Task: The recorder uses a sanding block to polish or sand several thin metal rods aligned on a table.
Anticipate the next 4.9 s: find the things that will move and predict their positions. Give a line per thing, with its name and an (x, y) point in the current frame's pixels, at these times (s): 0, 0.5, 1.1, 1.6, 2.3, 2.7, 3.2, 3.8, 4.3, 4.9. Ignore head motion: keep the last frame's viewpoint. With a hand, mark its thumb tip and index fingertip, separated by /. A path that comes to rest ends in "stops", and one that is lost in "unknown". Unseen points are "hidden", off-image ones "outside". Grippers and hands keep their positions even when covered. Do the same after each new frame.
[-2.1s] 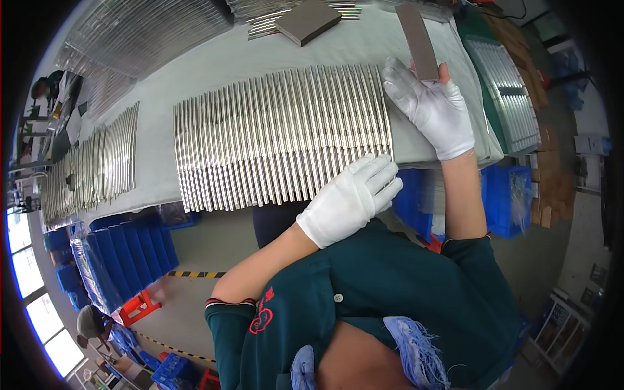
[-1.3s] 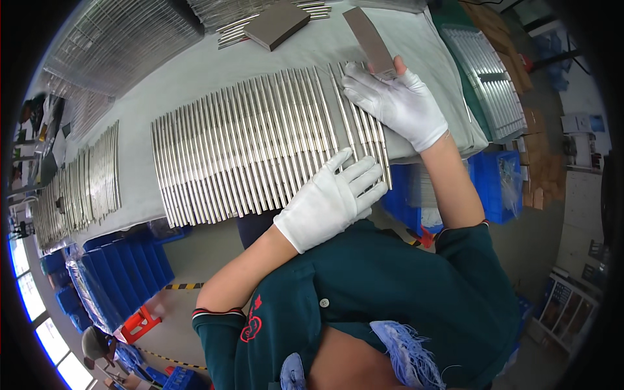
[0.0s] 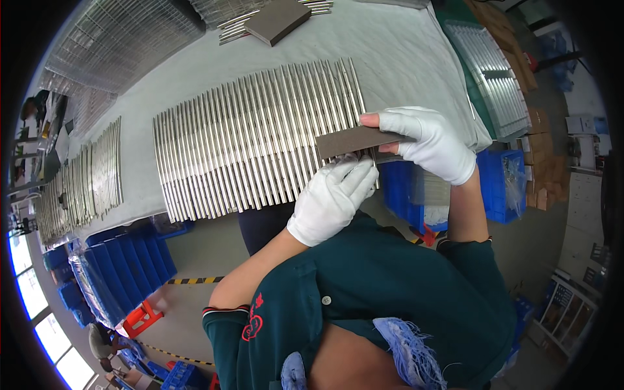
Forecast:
brown sanding block: (357, 140) (353, 47) (375, 48) (327, 55) (271, 61) (319, 52) (283, 60) (283, 46) (246, 72) (234, 78)
large row of thin metal rods: (261, 140) (261, 140) (260, 139) (261, 139) (242, 146) (241, 144) (243, 145) (222, 151) stops
left hand: (364, 192)/(372, 170) (361, 191)/(369, 169) (287, 185)/(279, 156) (280, 188)/(271, 166) (282, 185)/(274, 164) (282, 185)/(274, 164) (284, 183)/(277, 164) (287, 203)/(276, 178) (287, 207)/(279, 181) (251, 208)/(235, 188)
right hand: (388, 150)/(364, 120) (383, 77)/(361, 45) (404, 61)/(356, 77) (359, 65)/(318, 80) (307, 55)/(273, 81) (351, 51)/(315, 72) (316, 58)/(285, 79) (319, 50)/(288, 70) (273, 66)/(249, 87) (262, 69)/(239, 91)

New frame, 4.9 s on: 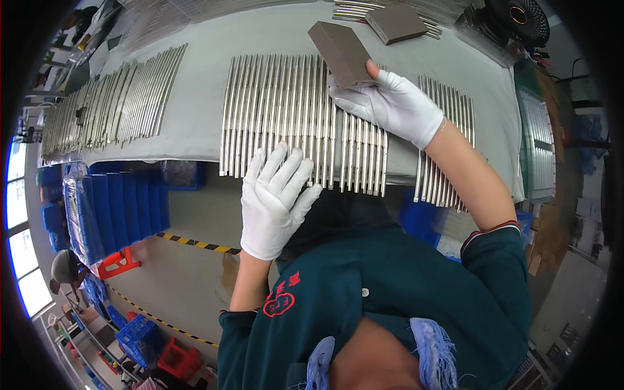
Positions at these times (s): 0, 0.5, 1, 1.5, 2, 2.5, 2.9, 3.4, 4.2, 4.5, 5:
brown sanding block: (342, 55) (379, 48) (287, 59) (325, 59) (311, 56) (206, 60) (243, 53) (381, 32) (496, 67) (517, 56) (501, 59)
large row of thin metal rods: (300, 122) (280, 119) (280, 122) (291, 121) (286, 124) (326, 127) (330, 126) (344, 124) (379, 127) (376, 120) (376, 120)
left hand: (312, 186)/(308, 161) (267, 177)/(252, 155) (264, 177)/(247, 157) (263, 174)/(247, 153) (250, 177)/(233, 156) unknown
right hand: (375, 60)/(339, 69) (409, 60)/(371, 66) (317, 57)/(286, 77) (357, 60)/(321, 74) (344, 56)/(309, 74) (233, 54)/(215, 76) (269, 47)/(247, 71) (407, 49)/(374, 48) (497, 83)/(496, 75) (519, 73)/(516, 66) (501, 73)/(507, 69)

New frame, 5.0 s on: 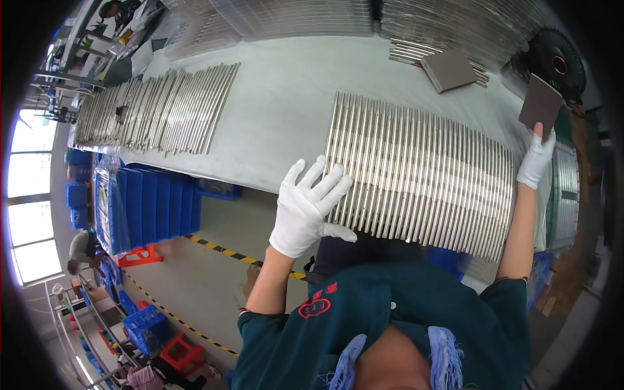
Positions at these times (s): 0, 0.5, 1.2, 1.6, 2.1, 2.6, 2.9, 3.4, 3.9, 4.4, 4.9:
brown sanding block: (540, 106) (533, 103) (532, 101) (531, 101) stops
small bunch of thin metal rods: hidden hidden (335, 152) (323, 145) (293, 150) stops
small bunch of thin metal rods: hidden hidden hidden hidden (361, 159) (345, 155) (358, 156) (335, 155) (311, 153) stops
left hand: (350, 241)/(347, 175) (362, 245)/(356, 176) (359, 251)/(352, 187) (340, 241)/(326, 182) (373, 249)/(379, 192) (355, 242)/(350, 187) (368, 251)/(372, 193) (339, 239)/(330, 183) (351, 228)/(365, 180) (347, 216)/(351, 181) (345, 209)/(352, 183)
right hand: (539, 122)/(544, 117) (533, 117)/(540, 110) (533, 115)/(538, 110) (531, 115)/(537, 108) (528, 113)/(533, 107) stops

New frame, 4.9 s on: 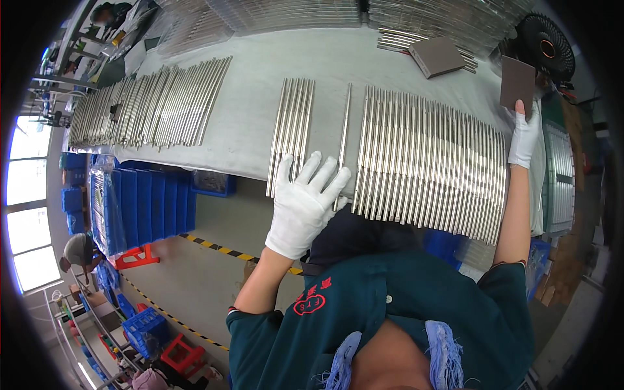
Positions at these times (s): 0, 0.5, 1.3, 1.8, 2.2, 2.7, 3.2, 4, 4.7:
brown sanding block: (518, 86) (509, 84) (348, 130) (412, 117) (542, 91) (522, 90) stops
thin metal rod: (343, 146) (345, 148) (359, 162) (353, 160) (349, 156) (354, 147) hidden hidden hidden
small bunch of thin metal rods: hidden hidden hidden hidden hidden (365, 149) (349, 146) (352, 146) (316, 141)
left hand: (339, 196)/(344, 169) (343, 201)/(347, 173) (364, 224)/(359, 198) (357, 224)/(358, 194) (355, 226)/(354, 171) (357, 223)/(362, 169) (350, 228)/(358, 174) (363, 234)/(370, 179) (393, 238)/(413, 180)
right hand: (518, 99)/(523, 94) (511, 98)/(517, 91) (390, 136)/(351, 109) (439, 120)/(418, 80) (539, 103)/(550, 98) (520, 100)/(539, 93) (521, 100)/(538, 95) (523, 100)/(538, 95) (521, 98)/(534, 93)

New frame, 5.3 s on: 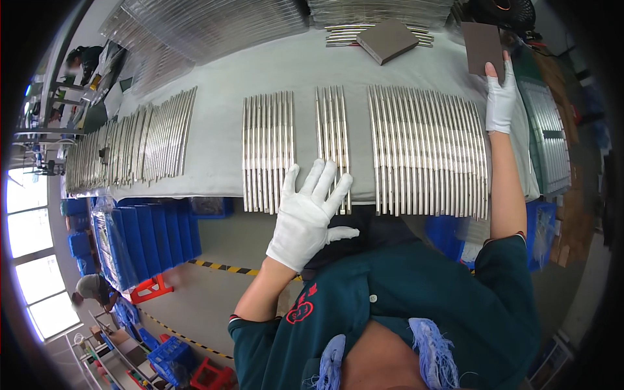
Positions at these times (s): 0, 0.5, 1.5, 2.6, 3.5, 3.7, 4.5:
brown sanding block: (484, 51) (492, 50) (491, 49) (495, 53) (441, 115) (409, 125) (470, 38)
small bunch of thin metal rods: (333, 149) (347, 148) (358, 148) hidden hidden hidden hidden
left hand: (351, 230)/(346, 174) (368, 237)/(375, 184) (362, 234)/(364, 175) (404, 236)/(422, 177) (421, 219)/(412, 152) (423, 219)/(413, 152) (419, 223)/(418, 154)
right hand: (487, 62)/(502, 51) (495, 59)/(508, 56) (496, 60)/(504, 54) (505, 69)/(497, 61) (458, 130)/(445, 94) (444, 137)/(422, 111) (473, 46)/(493, 24)

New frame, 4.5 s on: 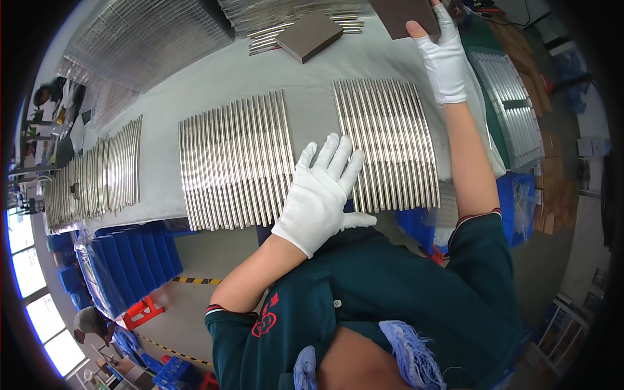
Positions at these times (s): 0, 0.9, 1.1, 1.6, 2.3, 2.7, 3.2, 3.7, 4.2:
brown sanding block: (404, 15) (390, 21) (394, 18) (391, 18) (386, 19) stops
small bunch of thin metal rods: (355, 142) (341, 144) (353, 144) (310, 151) (301, 143) hidden hidden hidden hidden
small bunch of thin metal rods: hidden hidden hidden hidden hidden (375, 143) (346, 145) (366, 141) hidden
left hand: (367, 220)/(355, 149) (355, 234)/(361, 171) (370, 232)/(381, 169) (317, 235)/(310, 171) (340, 222)/(335, 163) (386, 237)/(407, 179) (343, 241)/(356, 182) (377, 235)/(396, 178) (401, 208)/(397, 142)
right hand: (406, 23)/outside (398, 37)/(416, 12) (403, 35)/(420, 11) unknown

